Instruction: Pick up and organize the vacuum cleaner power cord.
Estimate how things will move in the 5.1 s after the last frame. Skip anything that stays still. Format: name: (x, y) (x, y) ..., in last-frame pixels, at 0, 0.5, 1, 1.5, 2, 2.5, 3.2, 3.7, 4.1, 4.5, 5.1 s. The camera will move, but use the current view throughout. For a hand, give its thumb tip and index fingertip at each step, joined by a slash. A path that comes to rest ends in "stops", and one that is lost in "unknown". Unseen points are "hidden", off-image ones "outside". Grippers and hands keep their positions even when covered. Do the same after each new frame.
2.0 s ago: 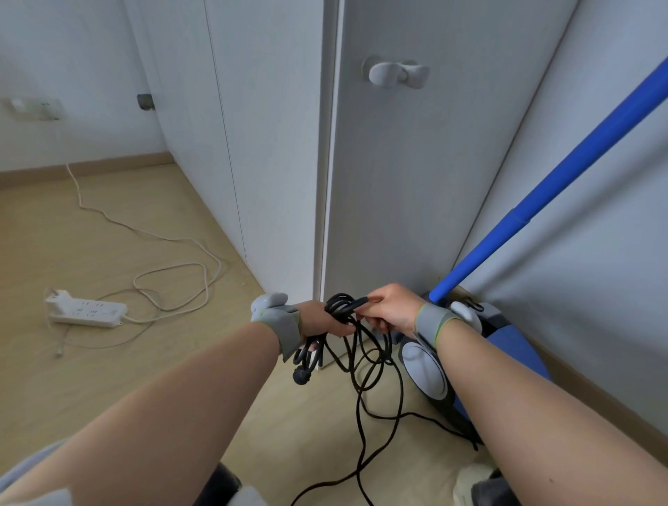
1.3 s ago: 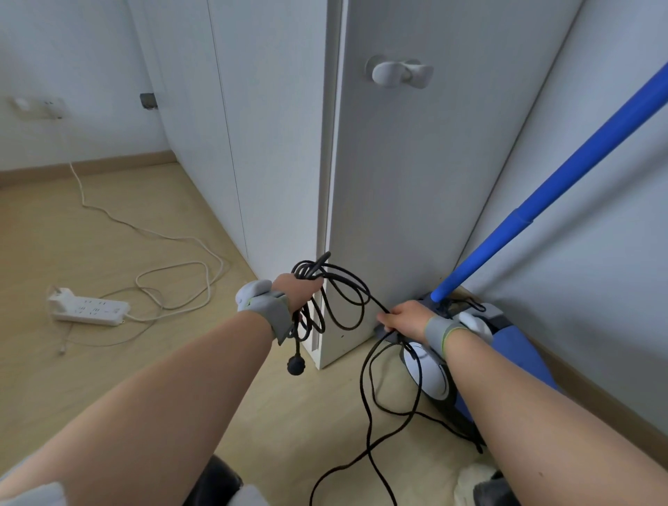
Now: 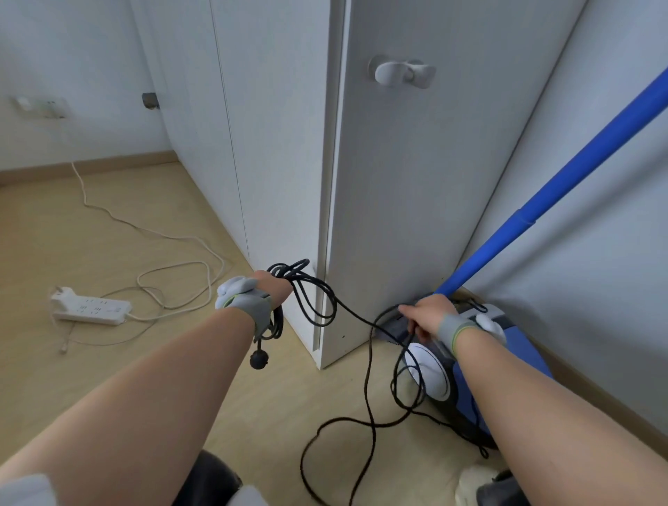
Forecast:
black vacuum power cord with plug: (308, 282) (309, 288) (332, 250) (330, 250) (313, 225) (318, 261) (349, 308) (337, 272) (322, 247) (317, 250) (319, 259)
left hand: (280, 289)/(272, 297) (277, 293)/(270, 301) (317, 262)/(309, 272) (328, 254)/(316, 265) (306, 234)/(298, 247) (302, 263)/(291, 284) (354, 304)/(346, 319) (330, 272)/(319, 284) (314, 243)/(301, 260) (301, 243)/(289, 264) (308, 255)/(284, 277)
right hand: (400, 306)/(412, 329) (423, 266)/(415, 272) (432, 305)/(433, 303) (369, 332)/(360, 309) (390, 345)/(392, 353) (358, 330)/(357, 345) (363, 286)/(372, 294) (384, 325)/(383, 319) (387, 315)/(390, 335) (382, 310)/(385, 328) (367, 315)/(356, 313)

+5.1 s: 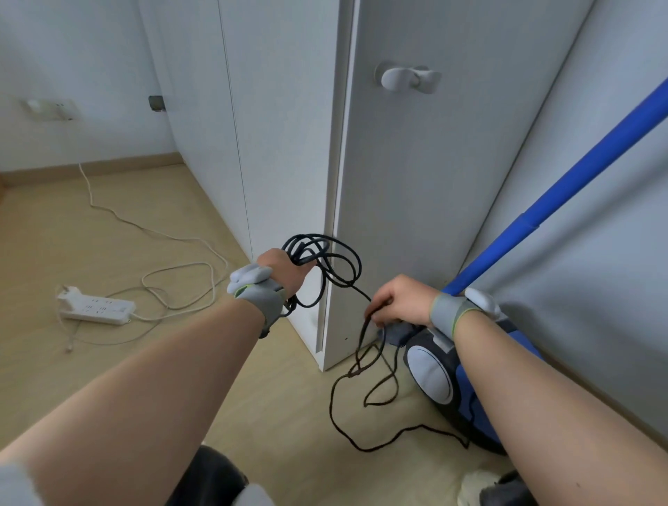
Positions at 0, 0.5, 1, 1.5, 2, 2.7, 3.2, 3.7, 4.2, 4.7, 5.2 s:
black vacuum power cord with plug: (324, 261) (352, 346) (377, 354) (365, 337) (360, 330) (380, 272) (367, 307) (362, 314) (359, 313) (352, 265) (327, 240)
left hand: (313, 257)/(289, 279) (346, 367)/(319, 351) (369, 376)/(352, 369) (356, 355)/(345, 351) (338, 345)/(340, 344) (283, 300)/(271, 303) (328, 246)/(336, 245) (361, 349)/(361, 322) (357, 327)/(348, 330) (330, 270)/(337, 274) (319, 238)/(322, 241)
right hand: (371, 316)/(360, 315) (347, 295)/(357, 289) (371, 303)/(380, 310) (360, 312)/(359, 338) (365, 343)/(362, 345) (396, 276)/(388, 283) (373, 303)/(386, 304) (369, 319)/(372, 325) (361, 308)/(368, 310) (410, 301)/(387, 314) (356, 343)/(353, 344)

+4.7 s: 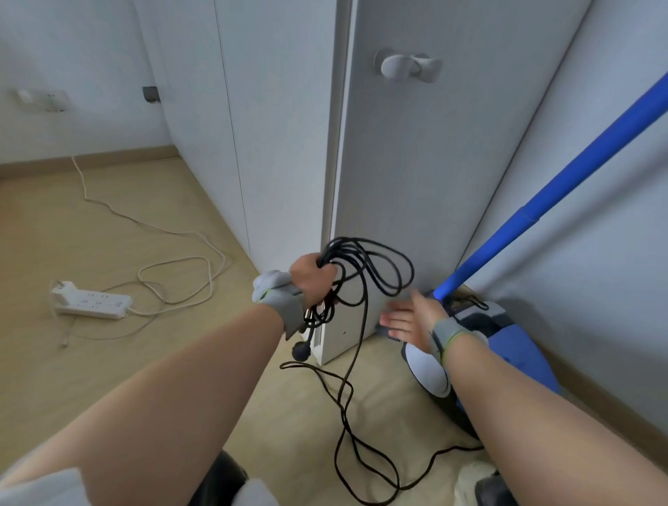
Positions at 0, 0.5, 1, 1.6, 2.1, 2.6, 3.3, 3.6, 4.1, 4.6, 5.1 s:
black vacuum power cord with plug: (350, 259) (324, 234) (316, 253) (358, 316) (344, 283) (320, 217) (319, 274) (333, 276) (338, 260) (331, 254) (330, 250)
left hand: (328, 264)/(334, 268) (317, 231)/(319, 234) (288, 242)/(287, 245) (334, 307)/(339, 316) (328, 265)/(328, 282) (296, 215)/(302, 229) (307, 260)/(292, 274) (325, 255)/(311, 279) (349, 266)/(337, 271) (352, 264)/(328, 264) (340, 263)/(323, 264)
right hand: (408, 295)/(385, 308) (354, 338)/(350, 338) (352, 317)/(348, 323) (361, 284)/(382, 296) (387, 283)/(386, 286) (418, 320)/(409, 305) (410, 265)/(402, 278) (374, 279)/(363, 292) (362, 279)/(366, 301) (357, 292)/(351, 309) (344, 291)/(342, 308)

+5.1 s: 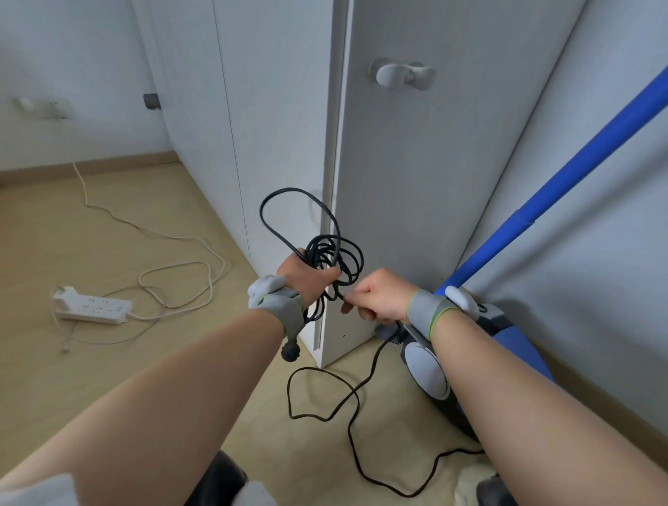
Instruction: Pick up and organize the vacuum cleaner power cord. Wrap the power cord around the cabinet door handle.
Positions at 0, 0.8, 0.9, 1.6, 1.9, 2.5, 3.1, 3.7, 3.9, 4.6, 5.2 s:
black vacuum power cord with plug: (329, 254) (332, 285) (328, 277) (350, 305) (356, 385) (352, 390) (416, 277) (468, 172) (461, 157) (424, 157) (408, 161)
left hand: (339, 267)/(322, 267) (328, 279)/(335, 287) (319, 272)/(329, 275) (295, 264)/(313, 295) (325, 294)/(334, 273) (334, 282)/(343, 292) (379, 121)/(381, 113) outside outside (446, 8)/outside (438, 12)/outside
right hand: (342, 293)/(341, 311) (420, 301)/(431, 309) (407, 312)/(413, 327) (374, 301)/(370, 317) (384, 275)/(379, 288) (377, 286)/(357, 267) (396, 197)/(399, 206) (440, 83)/(427, 91) (439, 73)/(426, 78) (412, 95)/(404, 96) (397, 95)/(397, 95)

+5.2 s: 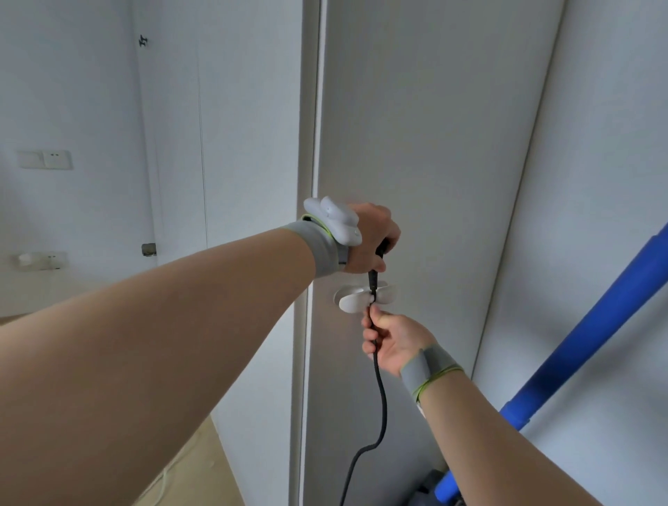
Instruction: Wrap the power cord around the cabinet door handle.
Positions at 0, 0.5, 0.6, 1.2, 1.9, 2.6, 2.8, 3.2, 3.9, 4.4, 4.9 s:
black vacuum power cord with plug: (380, 386) (383, 391) (388, 390) (377, 390) (445, 374) (422, 331) (393, 342) (389, 429) (377, 323) (469, 367) (463, 338)
left hand: (390, 257)/(386, 245) (377, 256)/(378, 248) (375, 252)/(377, 246) (386, 256)/(392, 247) (357, 244)/(396, 212) (322, 237)/(266, 181) stops
right hand: (364, 307)/(363, 313) (364, 310)/(362, 314) (365, 309)/(362, 313) (364, 324)/(364, 328) (411, 265)/(427, 293) (386, 208)/(389, 212) (361, 212)/(356, 222) (321, 340)/(314, 356) (387, 331)/(400, 356) (396, 263)/(423, 268) (384, 226)/(383, 232)

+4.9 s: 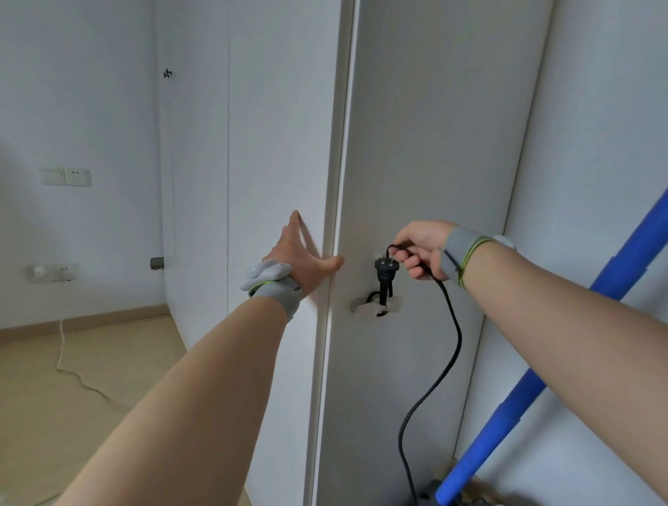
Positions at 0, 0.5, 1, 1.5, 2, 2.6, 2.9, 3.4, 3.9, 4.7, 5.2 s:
black vacuum power cord with plug: (459, 339) (433, 371) (416, 423) (383, 330) (448, 380) (440, 345) (443, 346) (422, 400) (359, 331) (481, 381) (458, 347)
right hand: (393, 246)/(393, 252) (358, 298)/(355, 306) (353, 341)/(349, 353) (384, 334)/(405, 358) (404, 292)/(426, 297) (394, 243)/(390, 251) (380, 243)/(382, 252) (356, 316)/(348, 332) (360, 342)/(367, 369) (401, 282)/(423, 293) (401, 239)/(400, 243)

